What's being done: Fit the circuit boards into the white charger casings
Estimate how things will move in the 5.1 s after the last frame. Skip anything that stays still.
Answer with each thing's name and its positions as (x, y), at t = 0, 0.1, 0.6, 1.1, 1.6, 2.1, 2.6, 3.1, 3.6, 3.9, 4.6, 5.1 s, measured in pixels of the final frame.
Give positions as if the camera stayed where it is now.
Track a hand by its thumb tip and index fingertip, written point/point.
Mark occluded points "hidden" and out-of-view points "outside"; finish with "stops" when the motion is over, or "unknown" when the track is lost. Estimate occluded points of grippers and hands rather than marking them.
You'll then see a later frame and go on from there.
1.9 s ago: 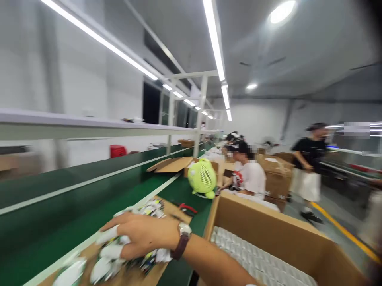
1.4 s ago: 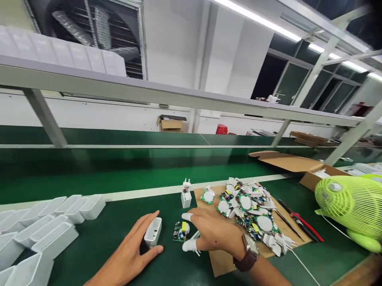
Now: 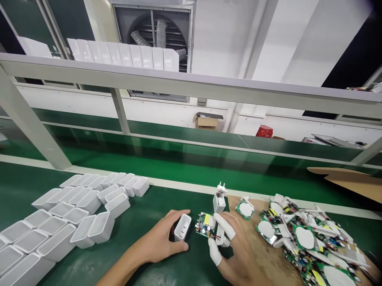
white charger casing: (183, 227) (187, 230) (189, 230) (191, 233) (191, 233) (192, 233) (192, 233) (191, 233) (194, 236) stops
circuit board with plug cap: (207, 226) (207, 226) (202, 233) (202, 234) (203, 232) (204, 232) (203, 231) (202, 232) (202, 238) (195, 230) (191, 231) (191, 230)
left hand: (182, 245)/(190, 211) (187, 246)/(194, 216) (190, 234)/(198, 213) (191, 235)/(201, 215) (193, 237)/(201, 218) (194, 238)/(202, 218) (196, 238)/(201, 216) (195, 240)/(200, 217) (196, 244)/(204, 220) (194, 234)/(199, 211) (191, 230)/(187, 200) (185, 216)/(190, 206)
right hand: (221, 236)/(215, 215) (220, 239)/(215, 216) (214, 246)/(207, 221) (215, 246)/(206, 220) (218, 243)/(208, 218) (218, 244)/(208, 218) (217, 243)/(209, 217) (217, 243)/(206, 218) (210, 250)/(201, 222) (213, 240)/(203, 223) (206, 243)/(192, 234) (208, 246)/(195, 236)

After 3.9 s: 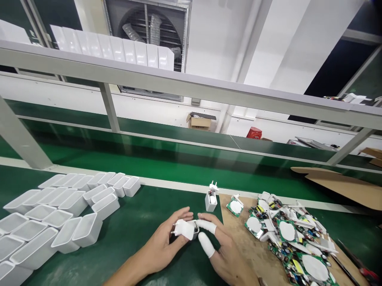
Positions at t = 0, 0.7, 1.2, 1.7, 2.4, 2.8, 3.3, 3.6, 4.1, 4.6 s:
white charger casing: (190, 231) (187, 231) (187, 232) (188, 233) (184, 229) (192, 202) (205, 204) stops
circuit board with plug cap: (187, 229) (183, 230) (183, 229) (193, 216) (191, 217) (192, 195) (207, 194) stops
white charger casing: (87, 230) (87, 230) (87, 230) (87, 230) (87, 230) (87, 230) (87, 230) (121, 227) (170, 223) (173, 220)
circuit board with plug cap: (235, 206) (235, 206) (235, 206) (235, 206) (235, 206) (234, 204) (233, 205) (200, 242) (196, 235) (202, 223)
left hand: (186, 232)/(191, 210) (183, 228)/(179, 200) (177, 216)/(182, 205) (194, 246)/(185, 206) (187, 236)/(188, 207) (194, 209)/(191, 182) (186, 216)/(186, 190) (100, 229)/(103, 217) (165, 234)/(164, 237) (169, 227)/(178, 206)
right hand: (204, 237)/(195, 221) (198, 241)/(184, 232) (200, 244)/(187, 235) (200, 226)/(191, 220) (192, 233)/(190, 220) (233, 209)/(229, 199) (235, 213)/(232, 206) (209, 232)/(206, 227) (209, 243)/(200, 224) (216, 231)/(209, 210)

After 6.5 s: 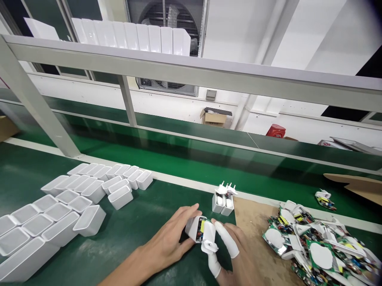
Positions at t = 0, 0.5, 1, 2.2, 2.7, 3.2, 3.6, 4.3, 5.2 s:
white charger casing: (195, 228) (196, 229) (195, 229) (200, 236) (201, 234) (205, 234) (203, 232) (204, 240) (205, 236)
circuit board with plug cap: (205, 234) (206, 232) (205, 232) (201, 234) (195, 232) (200, 231) (197, 227) (208, 222) (204, 226)
left hand: (191, 235)/(199, 206) (192, 237)/(198, 205) (192, 236)/(199, 205) (200, 243)/(203, 225) (190, 237)/(195, 199) (203, 257)/(194, 202) (193, 233)/(202, 214) (205, 254)/(200, 212) (194, 222)/(193, 212)
right hand: (219, 245)/(214, 222) (220, 244)/(215, 222) (219, 242)/(213, 222) (208, 242)/(210, 228) (213, 246)/(205, 233) (217, 246)/(204, 237) (210, 244)/(201, 231) (213, 232)/(203, 225) (212, 247)/(208, 230)

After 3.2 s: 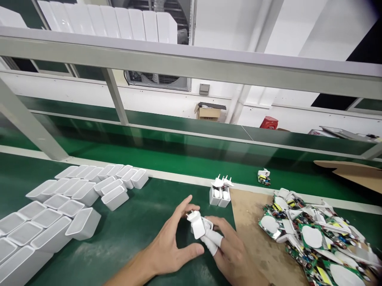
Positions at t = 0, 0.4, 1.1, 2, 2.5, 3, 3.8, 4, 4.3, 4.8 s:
white charger casing: (203, 227) (201, 225) (202, 232) (202, 229) (202, 227) (195, 207) (207, 196) stops
circuit board with plug cap: (198, 225) (194, 221) (205, 216) (202, 220) (201, 219) (195, 197) (209, 186) stops
circuit board with plug cap: (264, 176) (264, 176) (264, 176) (264, 176) (264, 176) (264, 176) (216, 167) (205, 159) (221, 253) (193, 269)
left hand: (202, 249)/(190, 197) (191, 227)/(199, 208) (203, 246)/(196, 207) (191, 217)/(190, 207) (198, 227)/(192, 203) (197, 214)/(189, 183) (207, 163)/(204, 159) (196, 158)/(192, 156) (187, 229)/(192, 197) (117, 199)/(122, 201)
right hand: (215, 237)/(201, 230) (208, 236)/(198, 224) (211, 225)/(200, 218) (210, 239)/(205, 223) (210, 236)/(204, 223) (215, 229)/(207, 220) unknown

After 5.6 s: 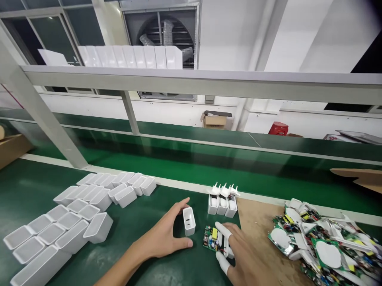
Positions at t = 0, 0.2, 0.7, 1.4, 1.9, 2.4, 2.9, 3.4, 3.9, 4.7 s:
white charger casing: (189, 221) (192, 224) (196, 234) (199, 235) (200, 235) (200, 234) (201, 235) (194, 239) (200, 232) (203, 234)
circuit board with plug cap: (214, 238) (213, 231) (214, 225) (211, 233) (213, 231) (215, 230) (208, 240) (189, 229) (198, 218) (192, 225)
left hand: (187, 241)/(188, 199) (188, 237)/(190, 201) (196, 252)/(203, 221) (196, 238)/(207, 219) (198, 239)/(209, 220) (199, 241)/(209, 218) (197, 251)/(206, 215) (194, 222)/(203, 225) (193, 236)/(193, 201) (197, 237)/(198, 223)
right hand: (229, 248)/(218, 226) (227, 244)/(217, 222) (225, 242)/(223, 219) (222, 252)/(215, 225) (223, 251)/(216, 222) (222, 249)/(218, 221) (210, 257)/(209, 226) (205, 247)/(200, 228) (213, 244)/(203, 230) (212, 248)/(200, 233)

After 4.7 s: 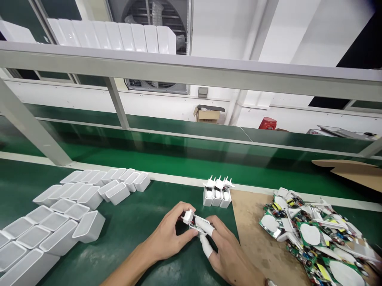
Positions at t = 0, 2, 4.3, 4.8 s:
white charger casing: (200, 226) (192, 188) (163, 155) (163, 155)
circuit board with plug cap: (191, 218) (191, 182) (164, 147) (164, 147)
white charger casing: (142, 181) (142, 181) (164, 185) (188, 211)
left hand: (194, 229)/(195, 216) (198, 205)/(190, 176) (167, 189)/(167, 193) (188, 234)/(195, 212)
right hand: (209, 238)/(196, 225) (236, 216)/(241, 198) (215, 237)/(205, 213) (315, 248)/(299, 233)

